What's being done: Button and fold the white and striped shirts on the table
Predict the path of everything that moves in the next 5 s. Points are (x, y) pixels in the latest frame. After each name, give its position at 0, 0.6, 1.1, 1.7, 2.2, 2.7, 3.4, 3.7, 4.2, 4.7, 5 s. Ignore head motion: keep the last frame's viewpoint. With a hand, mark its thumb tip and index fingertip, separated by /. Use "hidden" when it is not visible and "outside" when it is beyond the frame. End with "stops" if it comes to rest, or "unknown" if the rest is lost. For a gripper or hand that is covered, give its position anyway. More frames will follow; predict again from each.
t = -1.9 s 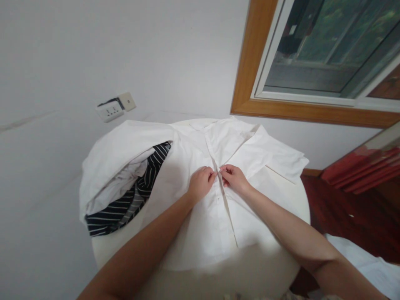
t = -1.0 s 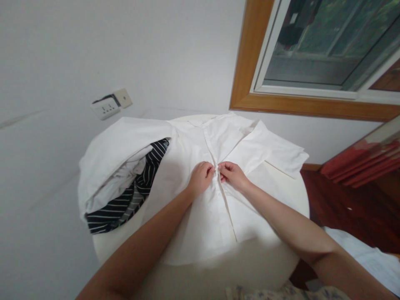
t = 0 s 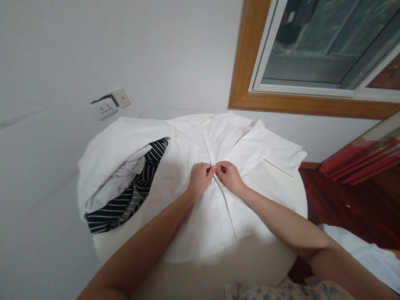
left hand: (213, 167)/(212, 173) (211, 167)/(211, 173) (210, 166)/(210, 171) (209, 166)/(210, 171) (210, 166)/(210, 172) (208, 167)/(210, 171) (211, 168)/(211, 171) (212, 169)/(211, 171) (217, 189)/(215, 194) (218, 194)/(218, 193) (219, 194)/(217, 195)
right hand: (216, 170)/(215, 171) (216, 171)/(217, 174) (215, 171)/(215, 169) (214, 172)/(215, 173) (213, 170)/(215, 173) (213, 169)/(213, 170) (214, 163)/(217, 175) (217, 167)/(218, 174) (221, 196)/(227, 197) stops

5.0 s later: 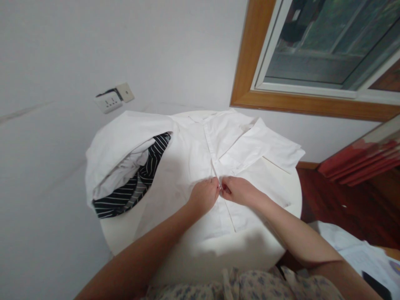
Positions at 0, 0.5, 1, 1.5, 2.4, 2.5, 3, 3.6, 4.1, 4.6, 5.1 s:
right hand: (222, 190)/(224, 190) (223, 182)/(225, 184) (223, 186)/(225, 186) (223, 185)/(225, 185) (222, 186)/(225, 185) (222, 186)/(225, 186) (220, 185)/(223, 186) (219, 184)/(222, 185) (217, 188)/(223, 189) (215, 187)/(222, 188) (217, 182)/(224, 188)

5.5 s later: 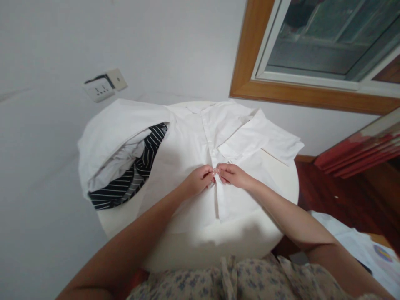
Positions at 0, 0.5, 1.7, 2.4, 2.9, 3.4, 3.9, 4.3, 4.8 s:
white long-sleeved button shirt: (212, 163) (212, 168) (210, 169) (210, 169) (210, 171) (210, 170) (209, 169) (210, 170) (214, 171)
left hand: (216, 173)/(213, 180) (200, 172)/(202, 160) (199, 145)/(197, 137) (194, 136)/(193, 128) (186, 125)/(188, 115) (103, 103)/(100, 107) (90, 106)/(83, 113) (113, 67)/(112, 78) (222, 138)/(221, 140)
right hand: (216, 171)/(223, 180) (237, 178)/(232, 175) (212, 146)/(212, 137) unknown

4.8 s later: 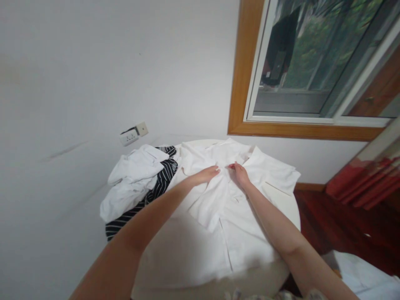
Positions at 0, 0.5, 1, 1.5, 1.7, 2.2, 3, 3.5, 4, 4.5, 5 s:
left hand: (223, 170)/(222, 171) (220, 192)/(223, 176) (213, 182)/(220, 178) (184, 162)/(188, 162) (174, 157)/(175, 154) (177, 147)/(178, 147) (175, 138)/(176, 138) (199, 149)/(199, 142) (218, 189)/(221, 179) (237, 202)/(245, 198) (226, 197)/(230, 199)
right hand: (235, 162)/(228, 166) (233, 161)/(228, 166) (243, 167)/(240, 174) (250, 181)/(253, 185) (247, 178)/(246, 182) (239, 183)/(244, 187) (238, 177)/(244, 183) (242, 179)/(244, 183) (242, 180)/(243, 183) (241, 180)/(242, 184) (249, 199)/(242, 189)

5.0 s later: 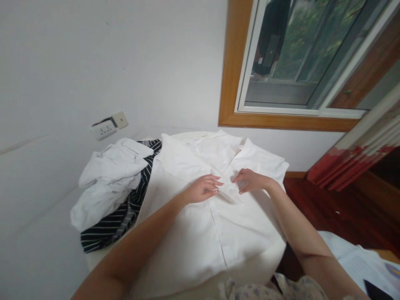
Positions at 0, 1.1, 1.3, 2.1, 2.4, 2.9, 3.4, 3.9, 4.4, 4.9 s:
left hand: (218, 193)/(222, 195) (223, 197)/(230, 189) (224, 215)/(233, 199) (189, 189)/(186, 183) (192, 194)/(187, 198) (189, 194)/(186, 198) (185, 188)/(184, 193) (178, 186)/(178, 187) stops
right hand: (241, 193)/(233, 183) (269, 142)/(267, 145) (278, 125)/(271, 128) (200, 213)/(195, 217) (229, 141)/(226, 141) (219, 133)/(221, 137) (220, 133)/(222, 134) (221, 135)/(223, 139) (222, 133)/(225, 135) (215, 161)/(215, 154)

